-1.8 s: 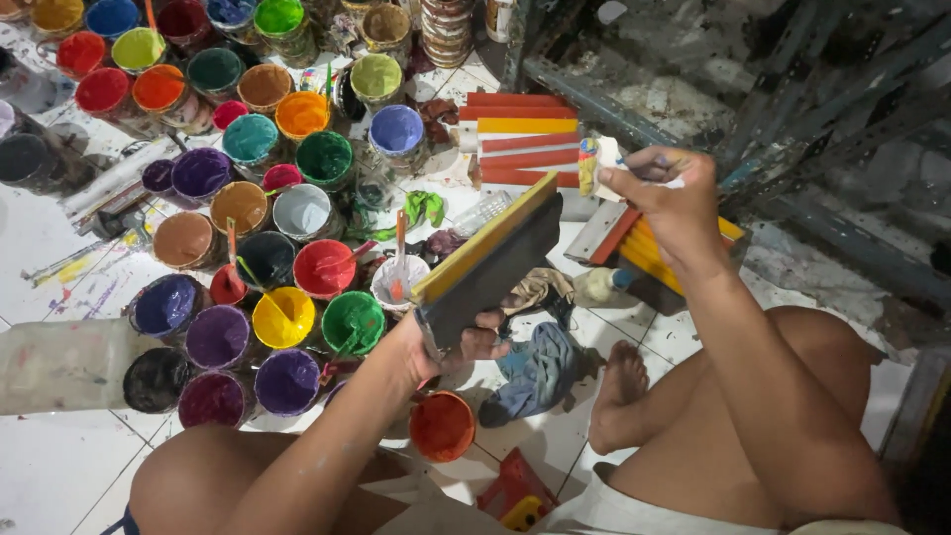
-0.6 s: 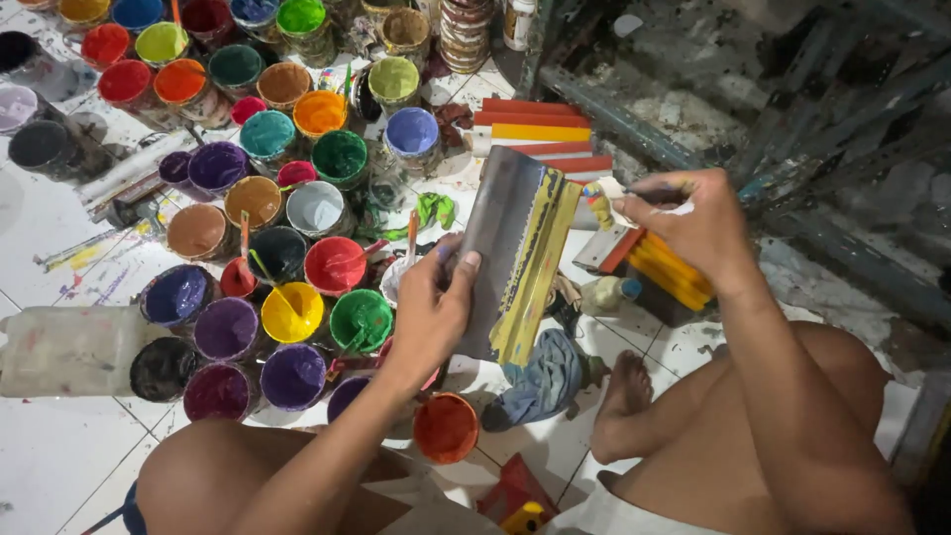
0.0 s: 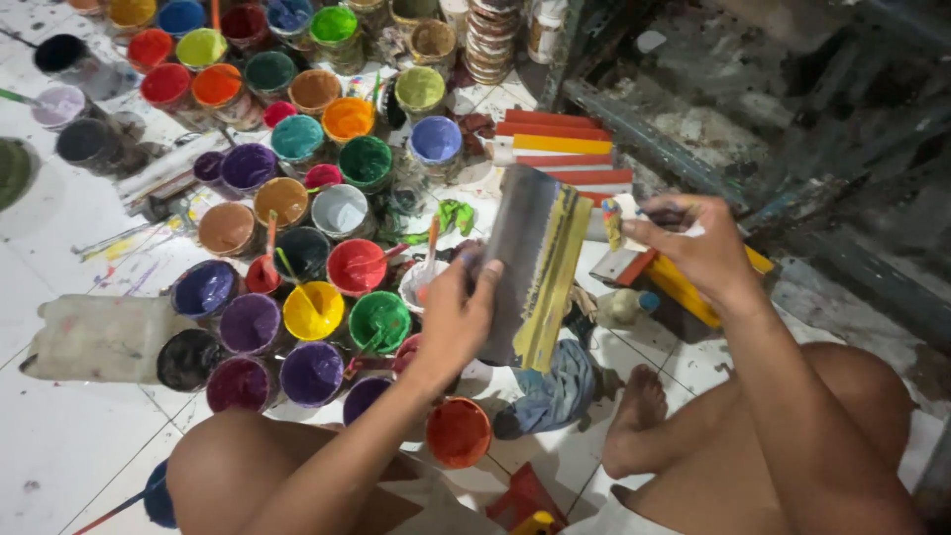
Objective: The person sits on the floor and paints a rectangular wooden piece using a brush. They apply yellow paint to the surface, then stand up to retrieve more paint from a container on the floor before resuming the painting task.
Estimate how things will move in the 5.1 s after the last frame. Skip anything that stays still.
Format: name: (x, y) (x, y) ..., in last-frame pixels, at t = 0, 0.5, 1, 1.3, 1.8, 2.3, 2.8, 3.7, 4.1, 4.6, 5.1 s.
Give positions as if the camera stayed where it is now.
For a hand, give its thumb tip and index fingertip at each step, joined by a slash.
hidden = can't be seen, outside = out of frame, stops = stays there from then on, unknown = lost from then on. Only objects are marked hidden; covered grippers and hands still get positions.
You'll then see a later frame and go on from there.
dark squeegee with yellow-painted blade: (535, 267) (546, 299) (538, 314) (532, 313) (533, 295) (529, 288) (467, 241) (272, 263) (279, 259) (350, 214) (413, 203)
small white paint-stained scraper: (620, 218) (622, 224) (615, 221) (615, 218) (616, 222) (620, 213) (608, 213) (471, 232) (474, 205) (535, 191) (587, 196)
left hand: (498, 265)/(494, 257) (521, 293)/(518, 290) (516, 296)/(515, 306) (506, 297)/(496, 312) (499, 277)/(505, 288) (495, 272)/(502, 288) (436, 254)/(436, 252) (248, 294)/(253, 281) (251, 283)/(255, 273) (323, 239)/(315, 237) (384, 220)/(380, 215)
right hand: (624, 229)/(641, 208) (630, 230)/(636, 214) (622, 227)/(625, 212) (616, 222)/(629, 213) (622, 223)/(632, 216) (637, 217)/(637, 210) (625, 221)/(626, 216) (490, 238)/(484, 227) (487, 216)/(490, 208) (545, 203)/(550, 186) (597, 210)/(602, 199)

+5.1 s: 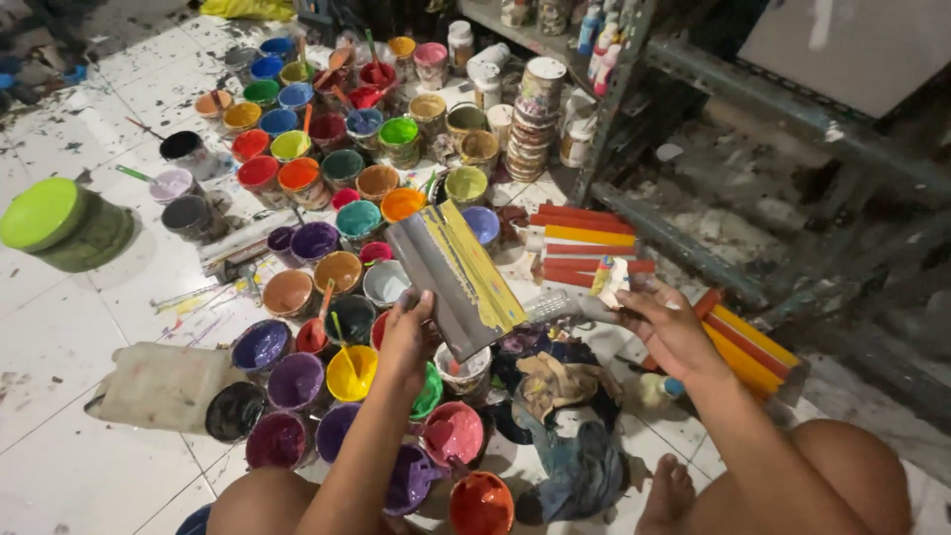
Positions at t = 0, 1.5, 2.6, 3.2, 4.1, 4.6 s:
dark squeegee with yellow-painted blade: (456, 278) (489, 291) (432, 296) (288, 299) outside outside
small white paint-stained scraper: (609, 279) (618, 268) (593, 271) (511, 228) (359, 132) (405, 257)
left hand: (431, 290)/(427, 286) (464, 298)/(463, 292) (409, 303)/(399, 300) (240, 310)/(246, 314) outside outside
right hand: (618, 292)/(623, 283) (623, 285)/(626, 270) (596, 281)/(609, 261) (503, 244)/(512, 244) (349, 131)/(367, 141) (394, 254)/(407, 267)

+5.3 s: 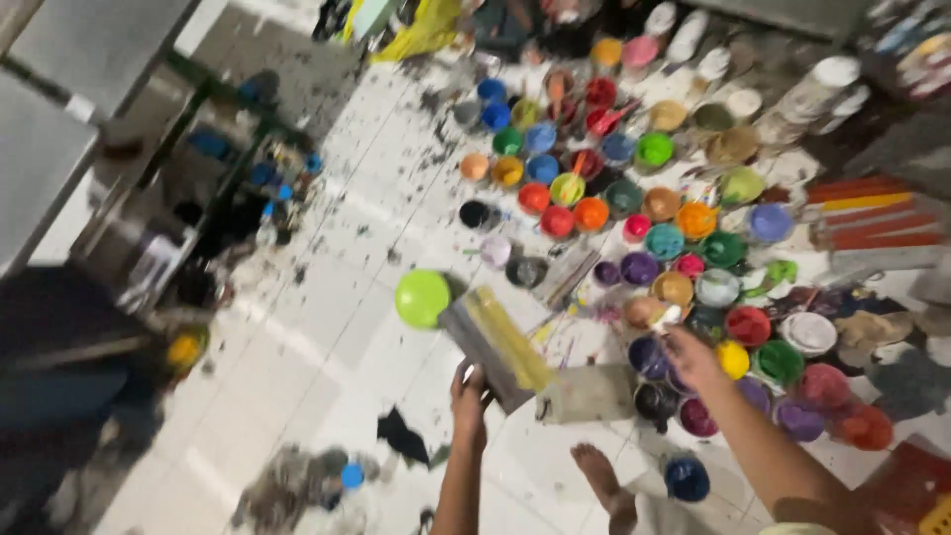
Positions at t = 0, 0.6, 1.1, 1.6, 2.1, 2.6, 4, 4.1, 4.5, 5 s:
dark squeegee with yellow-painted blade: (495, 346) (351, 258) (292, 142) (337, 88) (408, 140) (441, 165) stops
small white paint-stained scraper: (666, 318) (539, 284) (486, 207) (436, 134) (462, 136) (520, 124) (526, 95) (521, 91) (517, 74) (513, 83)
left hand: (476, 368)/(474, 358) (331, 266)/(334, 272) (278, 147)/(288, 145) (322, 88)/(329, 94) (400, 129)/(405, 135) (437, 157)/(442, 157) (519, 98)/(520, 98) (517, 94)/(519, 93) (507, 67)/(514, 73) (507, 76)/(511, 81)
right hand: (669, 328)/(666, 322) (546, 290)/(544, 282) (462, 217)/(463, 222) (431, 143)/(435, 147) (458, 137)/(466, 142) (519, 128)/(526, 130) (525, 104)/(534, 96) (514, 97)/(525, 87) (522, 94)/(526, 76) (550, 116)/(552, 119)

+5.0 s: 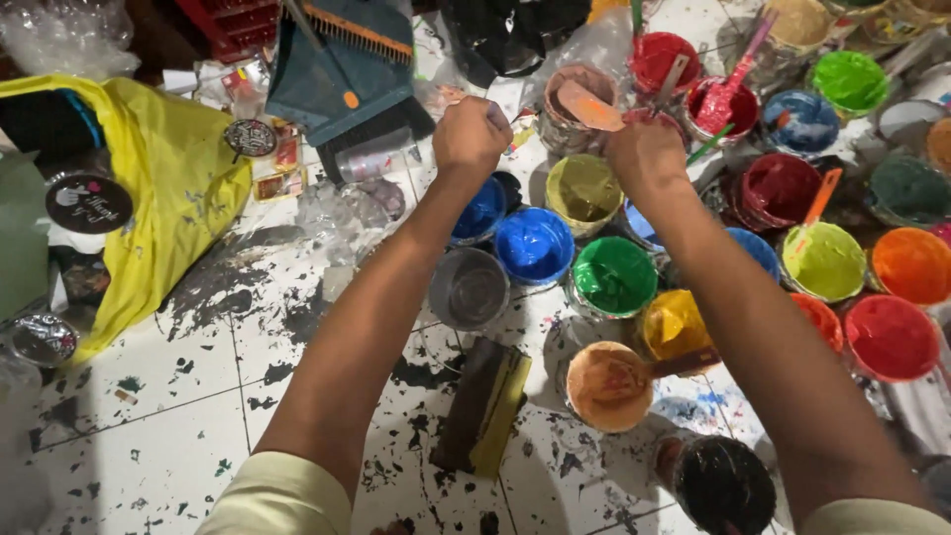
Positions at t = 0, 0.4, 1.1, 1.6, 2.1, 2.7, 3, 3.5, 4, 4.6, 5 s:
small white paint-stained scraper: (519, 137) (536, 152) (545, 155) (540, 152) (539, 153) (532, 151) (532, 148) (535, 152) (537, 155) (536, 151) (548, 147)
spatula coated in yellow-green paint: (612, 179) (633, 183) (653, 210) (651, 190) (670, 221) (683, 227) (687, 217) (644, 201) (666, 232) (688, 204) (671, 197)
left hand: (490, 135)/(506, 137) (523, 146)/(529, 147) (524, 142)/(530, 148) (516, 138)/(525, 147) (516, 143)/(527, 145) (502, 142)/(520, 145) (502, 138)/(517, 142) (504, 138)/(520, 146) (509, 137)/(521, 152) (512, 144)/(520, 144) (537, 146)/(532, 147)
right hand: (629, 148)/(622, 154) (682, 164)/(684, 174) (741, 204)/(742, 212) (709, 187)/(716, 194) (706, 221)/(725, 247) (720, 229)/(755, 263) (765, 213)/(753, 224) (692, 217)/(694, 201) (745, 260)/(731, 252) (778, 220)/(777, 234) (752, 226)/(744, 210)

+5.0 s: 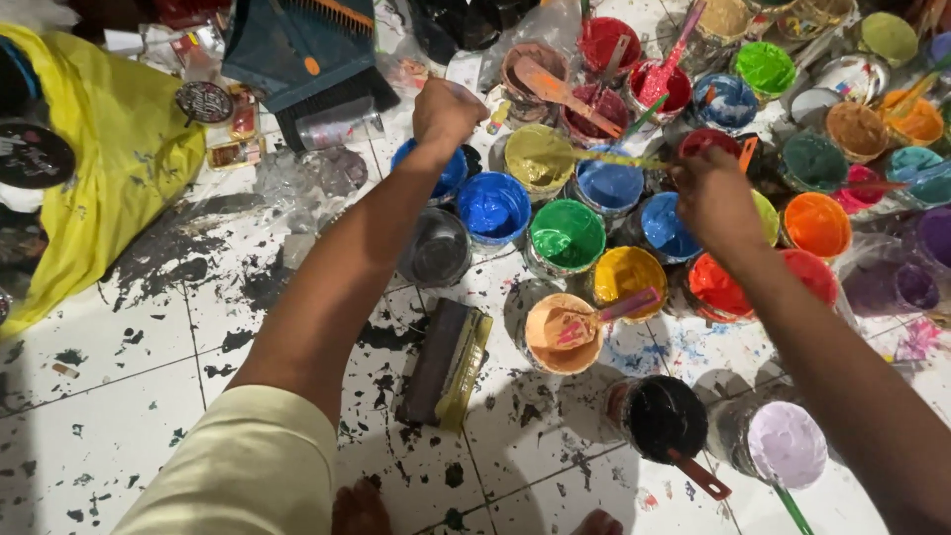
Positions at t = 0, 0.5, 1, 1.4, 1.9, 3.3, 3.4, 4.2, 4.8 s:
small white paint-stained scraper: (498, 111) (506, 114) (498, 108) (500, 113) (503, 112) (528, 102) (532, 103) (537, 98) (533, 95)
spatula coated in yellow-green paint: (609, 158) (619, 189) (603, 164) (591, 187) (619, 202) (634, 100) (633, 99) (625, 108) (612, 122)
left hand: (488, 111)/(483, 111) (494, 115)/(487, 111) (486, 112)/(482, 108) (490, 114)/(481, 111) (493, 114)/(485, 108) (519, 111)/(515, 104) (523, 111)/(519, 105) (527, 105)/(522, 99) (525, 100)/(519, 95)
right hand: (679, 183)/(672, 171) (694, 228)/(676, 206) (673, 181)/(656, 203) (634, 203)/(654, 226) (662, 210)/(686, 237) (731, 125)/(719, 137) (728, 126)/(717, 137) (716, 135)/(707, 143) (700, 151)/(693, 170)

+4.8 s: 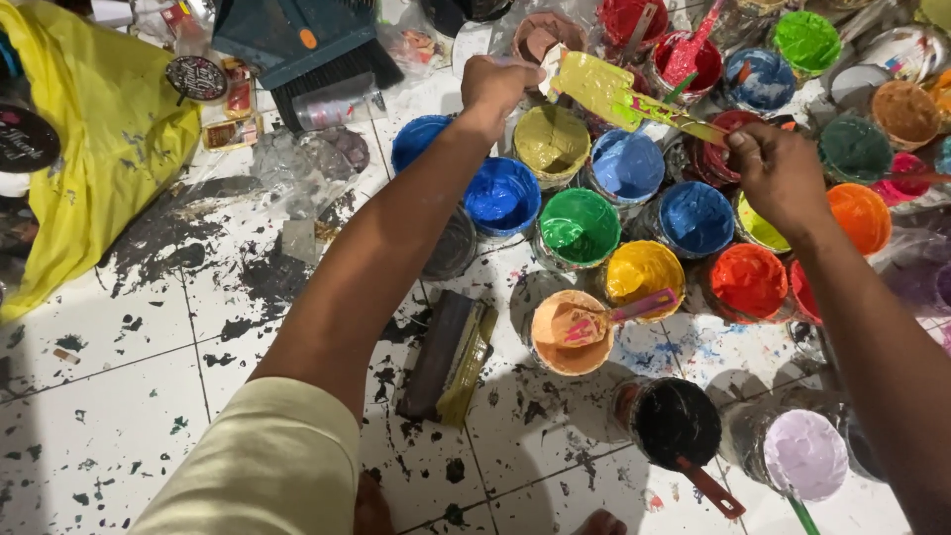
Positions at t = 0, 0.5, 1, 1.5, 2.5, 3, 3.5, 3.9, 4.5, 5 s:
small white paint-stained scraper: (553, 70) (557, 71) (560, 77) (558, 78) (508, 63) (508, 67) (499, 103) (433, 125) (426, 100) outside
spatula coated in yellow-green paint: (639, 101) (636, 114) (640, 117) (629, 126) (589, 141) (562, 135) (575, 159) stops
left hand: (544, 74)/(538, 69) (547, 74)/(542, 68) (547, 76)/(548, 72) (550, 75)/(531, 71) (496, 60)/(490, 59) (494, 63)/(492, 62) (486, 103)/(481, 100) (421, 128)/(418, 125) (411, 99)/(403, 98) outside
right hand: (735, 135)/(725, 155) (734, 142)/(723, 157) (742, 136)/(732, 147) (729, 138)/(722, 157) (646, 148)/(656, 163) (592, 133)/(601, 152) (682, 146)/(704, 146) (689, 173)/(713, 171) (604, 189)/(603, 180) (616, 209)/(610, 203)

